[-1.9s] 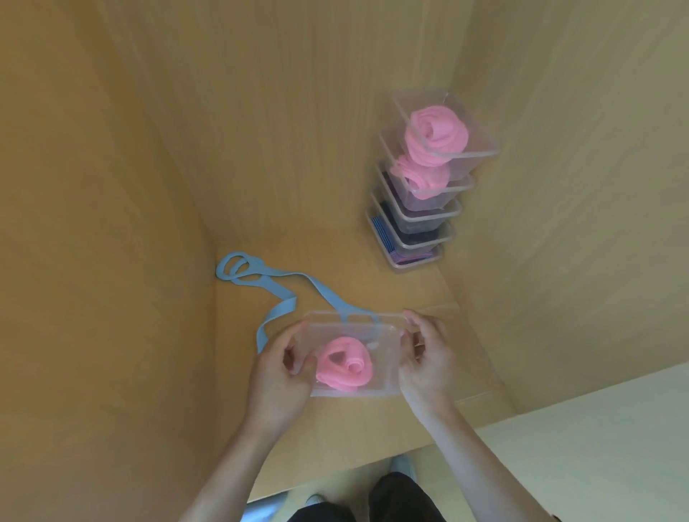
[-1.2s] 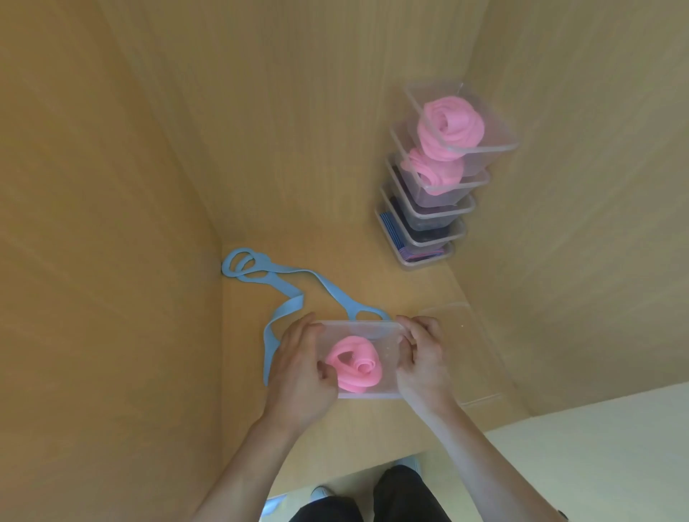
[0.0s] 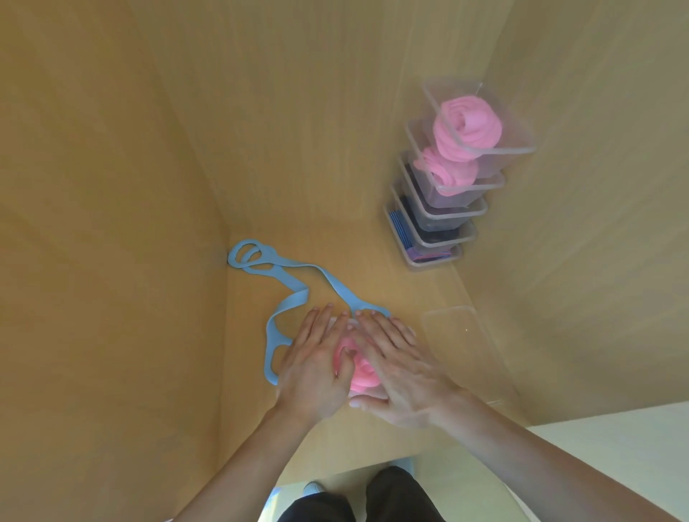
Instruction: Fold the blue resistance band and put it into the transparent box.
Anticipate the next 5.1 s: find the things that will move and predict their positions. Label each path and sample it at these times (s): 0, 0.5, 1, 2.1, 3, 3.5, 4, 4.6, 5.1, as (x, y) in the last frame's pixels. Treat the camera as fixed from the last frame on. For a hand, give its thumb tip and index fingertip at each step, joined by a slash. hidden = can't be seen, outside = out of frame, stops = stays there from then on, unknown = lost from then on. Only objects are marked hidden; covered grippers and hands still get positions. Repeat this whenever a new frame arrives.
blue resistance band: (294, 282) (294, 282) (294, 282) (294, 282) (294, 282) (296, 284) (296, 283) (298, 283) (282, 264)
transparent box with pink band: (361, 362) (357, 360) (347, 361) (355, 346) (380, 260) (366, 246) (354, 245) (373, 242) (373, 242)
transparent plastic box: hidden hidden (339, 373) (328, 374) (352, 381) (357, 376) stops
transparent plastic lid: (361, 358) (357, 354) (348, 352) (374, 338) (380, 257) (367, 244) (355, 244) (364, 245) hidden
left hand: (343, 346)/(343, 311) (329, 346)/(338, 315) (306, 355)/(308, 332) (301, 346)/(321, 328) (324, 357)/(314, 329) (308, 369)/(289, 329) (282, 393)/(289, 364) (264, 352)/(281, 348) (257, 312)/(262, 292)
right hand: (349, 397)/(352, 326) (346, 387)/(346, 330) (345, 390)/(357, 325) (358, 329)/(372, 309) (353, 274)/(397, 256) (338, 253)/(378, 238) (335, 255)/(357, 236) (381, 312)/(373, 315) (340, 245)/(333, 236)

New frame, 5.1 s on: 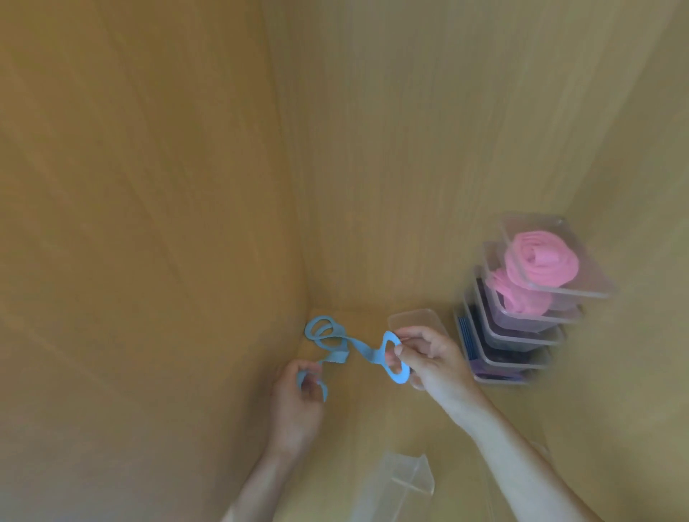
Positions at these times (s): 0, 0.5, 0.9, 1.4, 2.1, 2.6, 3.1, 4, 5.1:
blue resistance band: (344, 350) (350, 304) (366, 278) (411, 259) (394, 242) (423, 217) (428, 229) (392, 273) (403, 281)
left hand: (312, 390)/(320, 373) (322, 264)/(331, 247) (354, 210)/(359, 188) (410, 161)/(425, 140) (381, 155)/(373, 124) (423, 250)/(440, 244) (442, 252)/(445, 253) (426, 209)/(443, 205) (440, 201)/(449, 201)
right hand: (396, 348)/(392, 338) (383, 242)/(373, 224) (397, 178)/(385, 161) (412, 153)/(397, 141) (415, 142)/(388, 115) (461, 93)/(447, 74) (473, 83)/(463, 68) (426, 288)/(414, 291) (411, 277)/(394, 275)

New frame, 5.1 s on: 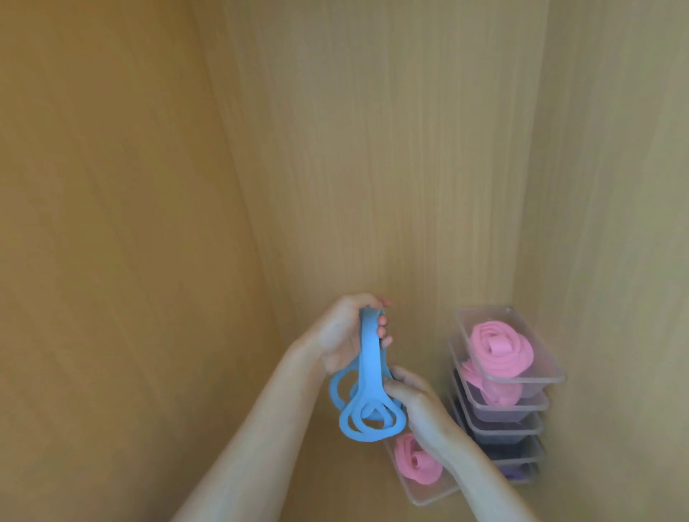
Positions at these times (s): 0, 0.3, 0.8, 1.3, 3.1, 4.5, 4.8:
blue resistance band: (369, 382) (369, 371) (370, 377) (391, 393) (381, 461) (375, 464) (376, 468)
left hand: (384, 310)/(394, 308) (376, 300)/(387, 300) (351, 300)/(365, 299) (330, 342)/(347, 336) (369, 458)/(374, 451) (370, 467)/(386, 454) (379, 472)/(396, 456)
right hand: (374, 377)/(361, 376) (385, 361)/(363, 368) (377, 403)/(367, 399) (414, 397)/(427, 410) (390, 450)/(397, 463) (394, 467)/(383, 452) (396, 463)/(385, 445)

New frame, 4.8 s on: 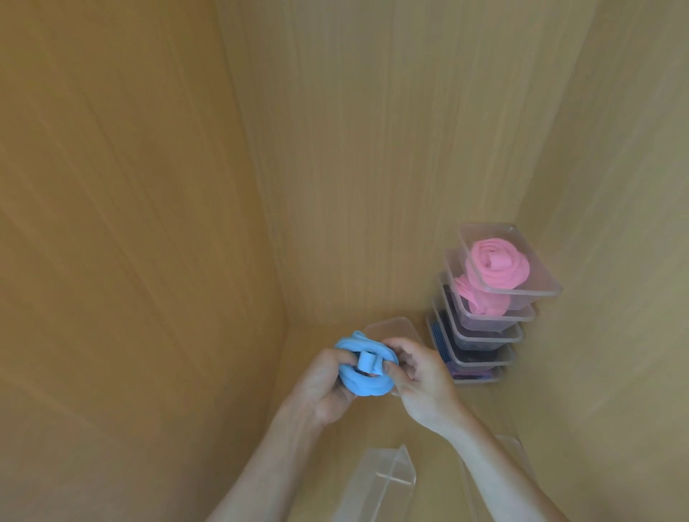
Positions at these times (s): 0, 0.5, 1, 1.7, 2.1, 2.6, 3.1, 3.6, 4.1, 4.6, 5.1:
blue resistance band: (366, 365) (389, 383) (411, 408) (405, 431) (383, 455) (382, 476) (388, 469) stops
transparent plastic box: (377, 487) (377, 487) (377, 487) (371, 493) (377, 468) (389, 458) (413, 456) (414, 455) (416, 459) (414, 462) (399, 463)
transparent plastic lid: (501, 474) (501, 474) (501, 474) (501, 474) (501, 474) (501, 474) (496, 454) (508, 455) (543, 472) (546, 482) (458, 501)
left hand: (368, 369)/(386, 356) (391, 386)/(396, 371) (400, 390)/(393, 381) (356, 473)/(350, 438) (382, 514)/(353, 464) (383, 511)/(344, 429) (414, 516)/(392, 432) (408, 516)/(387, 423) (405, 456)/(400, 411) (401, 468)/(398, 400) (357, 460)/(364, 461)
right hand: (383, 362)/(375, 346) (412, 363)/(397, 358) (425, 408)/(421, 386) (420, 430)/(420, 411) (385, 454)/(399, 438) (405, 469)/(410, 447) (466, 509)/(493, 510) (460, 516)/(486, 516) outside (497, 509)/(490, 514) (453, 467)/(454, 445)

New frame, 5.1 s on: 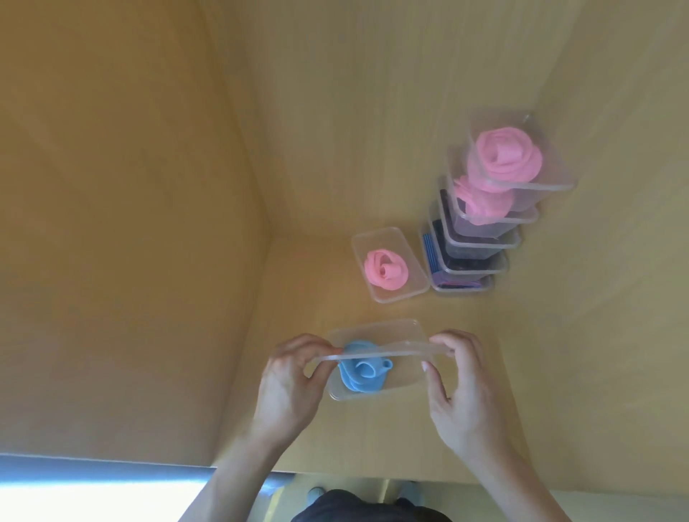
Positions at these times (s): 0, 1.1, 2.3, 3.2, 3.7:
blue resistance band: (365, 368) (365, 368) (365, 368) (381, 303) (378, 253)
transparent plastic box: (377, 361) (377, 361) (388, 358) (396, 318) (387, 261)
transparent plastic lid: (379, 351) (379, 353) (388, 352) (397, 313) (388, 256)
left hand: (335, 356)/(341, 356) (338, 360)/(336, 316) (362, 342)/(360, 305) (339, 284)/(340, 277) (379, 276)/(353, 239)
right hand: (429, 362)/(432, 343) (419, 340)/(412, 316) (414, 347)/(407, 316) (425, 342)/(423, 343) (418, 281)/(421, 278)

